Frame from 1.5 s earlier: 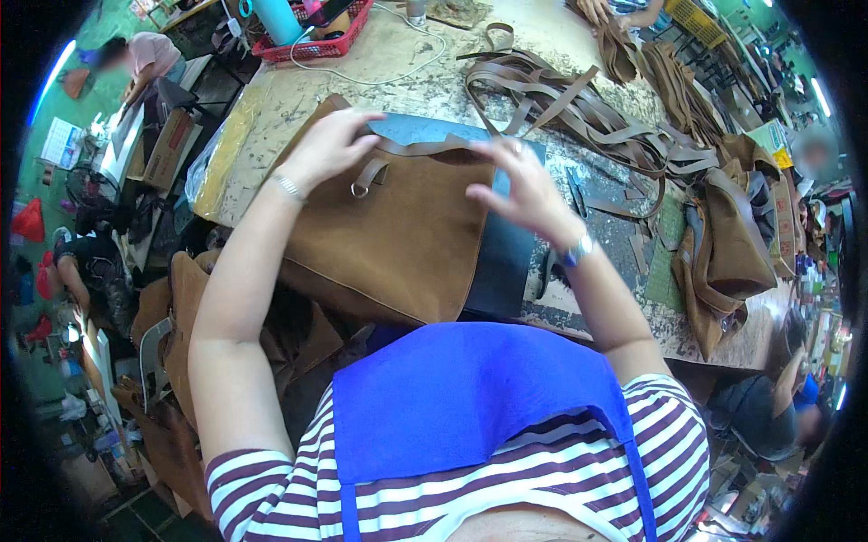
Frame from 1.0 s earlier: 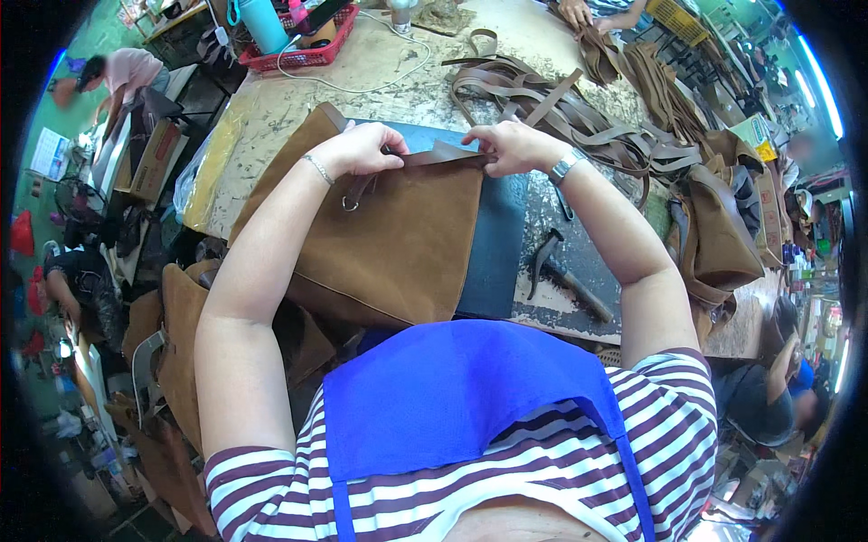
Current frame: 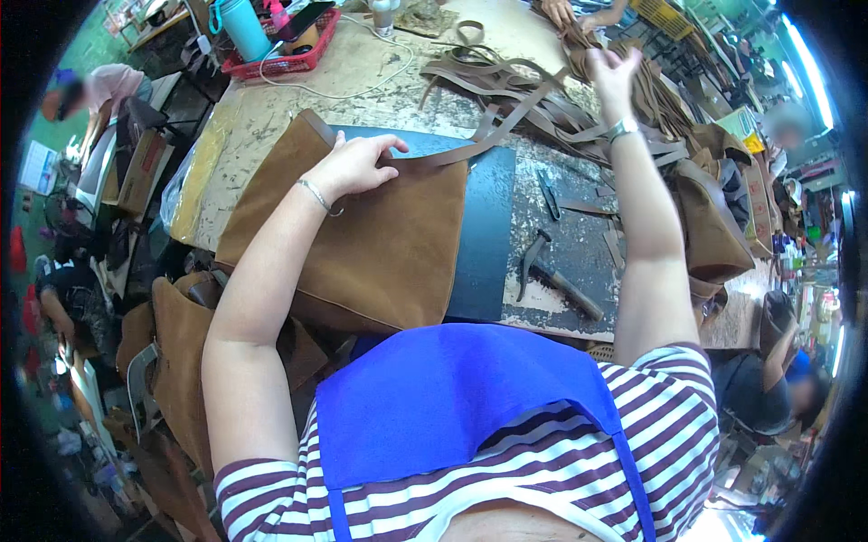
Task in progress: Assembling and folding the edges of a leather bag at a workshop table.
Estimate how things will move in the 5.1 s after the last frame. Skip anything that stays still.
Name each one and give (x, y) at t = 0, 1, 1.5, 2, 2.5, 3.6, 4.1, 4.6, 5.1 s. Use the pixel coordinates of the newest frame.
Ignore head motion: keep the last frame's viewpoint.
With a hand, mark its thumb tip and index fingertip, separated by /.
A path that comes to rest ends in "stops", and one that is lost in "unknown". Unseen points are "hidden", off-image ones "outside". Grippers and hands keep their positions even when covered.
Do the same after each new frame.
brown leather bag: (359, 233) (356, 238) (367, 231) (363, 230) (377, 210) (377, 210) (377, 210) (375, 224) (378, 224)
long brown leather edging strip: (495, 135) (467, 141) (472, 139) (503, 116) (544, 110) (491, 194) (518, 169) (475, 152) (481, 139)
bunch of brown leather strips: (549, 108) (549, 108) (549, 108) (549, 108) (549, 108) (537, 103) (557, 124) stops
left hand: (393, 170)/(400, 152) (370, 171)/(378, 152) (365, 174)/(373, 156) (366, 172)/(374, 153) (543, 144)/(544, 121) (498, 241)/(494, 221) (430, 125)/(433, 115) (378, 158)/(387, 144) (384, 156)/(392, 138)
right hand: (589, 47)/(625, 48) (492, 129)/(502, 122) (502, 149)/(469, 116) (587, 80)/(582, 68) (548, 68)/(541, 55) (457, 53)/(484, 39) (575, 192)/(580, 188) (483, 176)/(486, 145) (408, 141)/(414, 136)

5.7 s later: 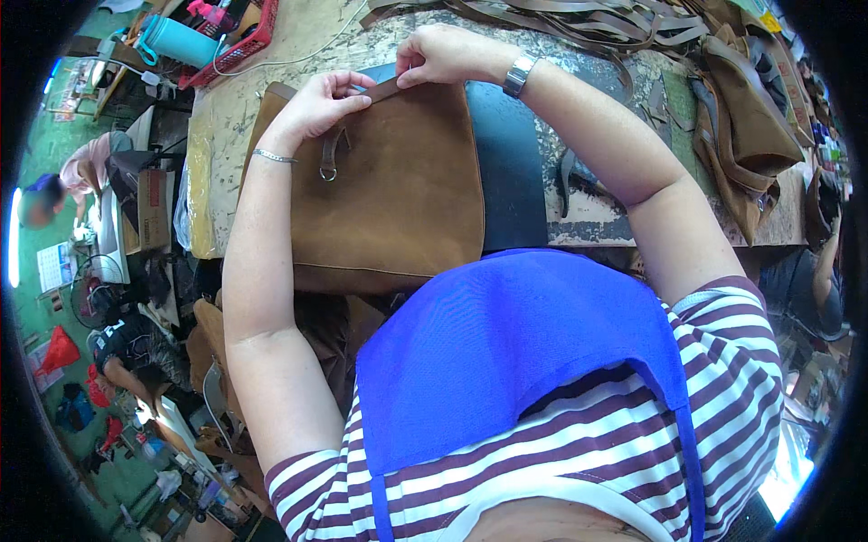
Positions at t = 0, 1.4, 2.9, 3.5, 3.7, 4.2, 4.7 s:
long brown leather edging strip: (475, 57) (516, 66) (465, 72) (379, 87) (379, 86) (384, 83) (398, 75)
left hand: (369, 102)/(373, 84) (373, 102)/(377, 91) (365, 103)/(362, 79) (360, 104)/(358, 80) (367, 98)/(363, 90) (384, 93)/(379, 68) (382, 95)/(381, 64)
right hand: (402, 81)/(406, 73) (385, 99)/(397, 86) (376, 93)/(383, 88) (391, 84)/(394, 76) (394, 83)/(400, 75) (393, 87)/(395, 76) (412, 64)/(413, 56)

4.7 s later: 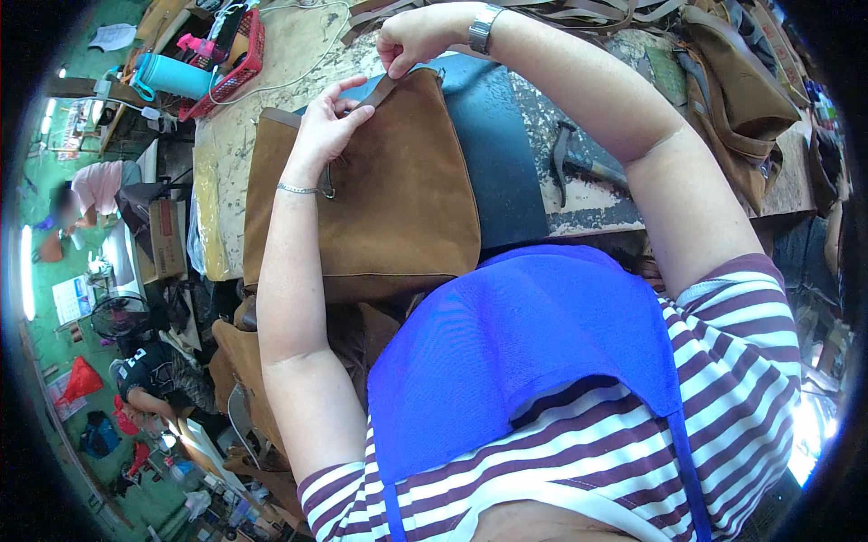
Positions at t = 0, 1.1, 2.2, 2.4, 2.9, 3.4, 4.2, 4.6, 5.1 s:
brown leather bag: (376, 192) (384, 192) (382, 204) (381, 207) (375, 213) (377, 220) (380, 213) (369, 208) (299, 43)
long brown leather edging strip: (384, 88) (392, 80) (380, 96) (369, 111) (346, 139) (355, 151) (372, 119) (446, 111) (319, 11)
left hand: (370, 109)/(366, 80) (383, 98)/(377, 71) (380, 120)/(367, 90) (375, 138)/(359, 113) (361, 178)/(355, 156) (366, 179)/(361, 154) (370, 162)/(376, 162) (353, 95)/(357, 100) (91, 101)/(104, 79)
right hand: (395, 76)/(395, 68) (403, 72)/(407, 67) (387, 83)/(395, 78) (365, 93)/(375, 92) (341, 138)/(343, 117) (347, 139)/(358, 124) (357, 150)/(367, 137) (438, 212)/(442, 142) (401, 39)/outside

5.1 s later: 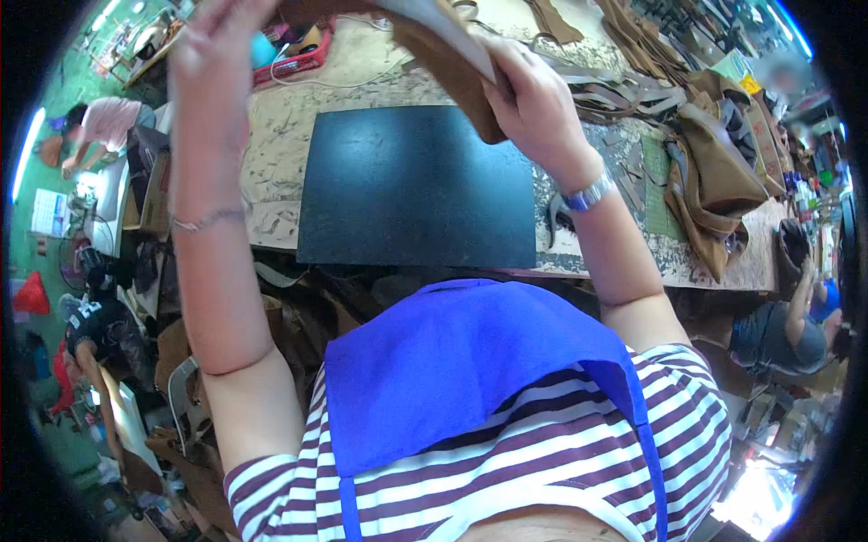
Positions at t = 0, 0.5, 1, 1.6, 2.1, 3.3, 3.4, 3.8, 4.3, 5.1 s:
brown leather bag: (431, 47) (400, 156) (390, 168) (400, 189) (396, 185) (394, 207) (393, 212) (401, 212) (397, 205) (381, 183)
long brown leather edging strip: (454, 34) (416, 149) (412, 132) (346, 225) (345, 174) (393, 192) (426, 136) (397, 201) (429, 131) (396, 196)
left hand: outside (351, 234)/(358, 230) (358, 239)/(365, 234) (351, 246)/(356, 237) (341, 218)/(346, 211) (325, 236)/(320, 222) (327, 233)/(322, 221) (336, 231)/(330, 222) (325, 232)/(327, 220) (324, 239)/(330, 224)
right hand: (484, 76)/(467, 34) (414, 204)/(418, 186) (345, 228)/(348, 213) (339, 223)/(336, 199) (340, 205)/(341, 189) (313, 219)/(314, 205) (305, 219)/(305, 202) (312, 221)/(323, 212) (313, 213)/(319, 200) (317, 227)/(334, 216)

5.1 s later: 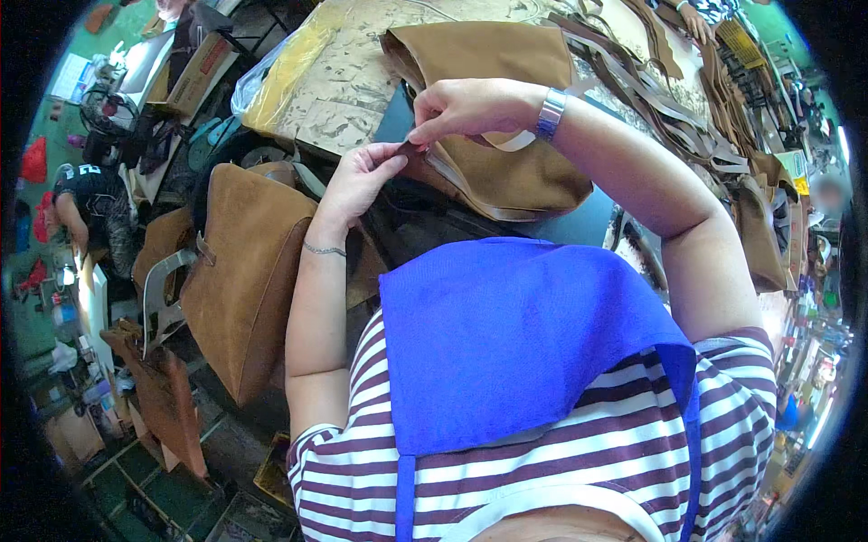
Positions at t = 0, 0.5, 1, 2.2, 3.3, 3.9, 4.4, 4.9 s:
brown leather bag: (495, 125) (492, 109) (493, 119) (499, 143) (508, 136) (511, 141) (512, 146) (503, 152)
long brown leather edging strip: (505, 144) (550, 112) (524, 129) (463, 130) (517, 141) (515, 146) stops
left hand: (406, 159)/(414, 146) (398, 185)/(401, 169) (395, 221)/(406, 210) (409, 167)/(394, 142) (449, 150)/(425, 113) (433, 148)/(423, 116) (423, 151)/(409, 124) (410, 163)/(392, 138)
right hand: (415, 141)/(432, 137) (406, 161)/(416, 163) (414, 182)/(415, 173) (451, 143)/(442, 128) (443, 117)/(445, 111) (453, 125)/(453, 123) (435, 129)/(438, 125) (424, 145)/(423, 143)

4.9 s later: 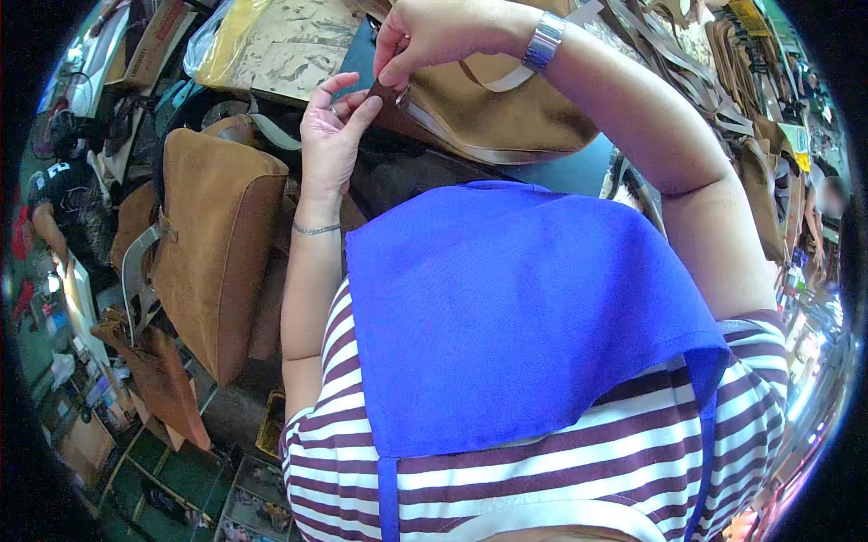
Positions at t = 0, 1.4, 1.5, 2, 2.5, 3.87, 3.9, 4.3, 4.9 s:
brown leather bag: (488, 84) (471, 98) (469, 101) (473, 101) (474, 101) (488, 92) stops
long brown leather edging strip: (499, 84) (355, 115) (358, 114) (368, 103) (374, 98) (403, 78) (405, 79) (422, 75) (382, 100)
left hand: (377, 101)/(356, 74) (356, 130)/(334, 105) (357, 134)/(335, 108) (358, 129)/(338, 107) (364, 120)/(340, 98) (387, 116)/(363, 93) (387, 116)/(365, 96) (401, 112)/(389, 99) (379, 126)/(362, 101)
right hand: (392, 79)/(392, 76) (363, 89)/(362, 76) (368, 91)/(363, 82) (380, 92)/(370, 86) (381, 108)/(368, 94) (408, 92)/(384, 82) (411, 91)/(387, 82) (422, 95)/(408, 86) (393, 96)/(380, 93)

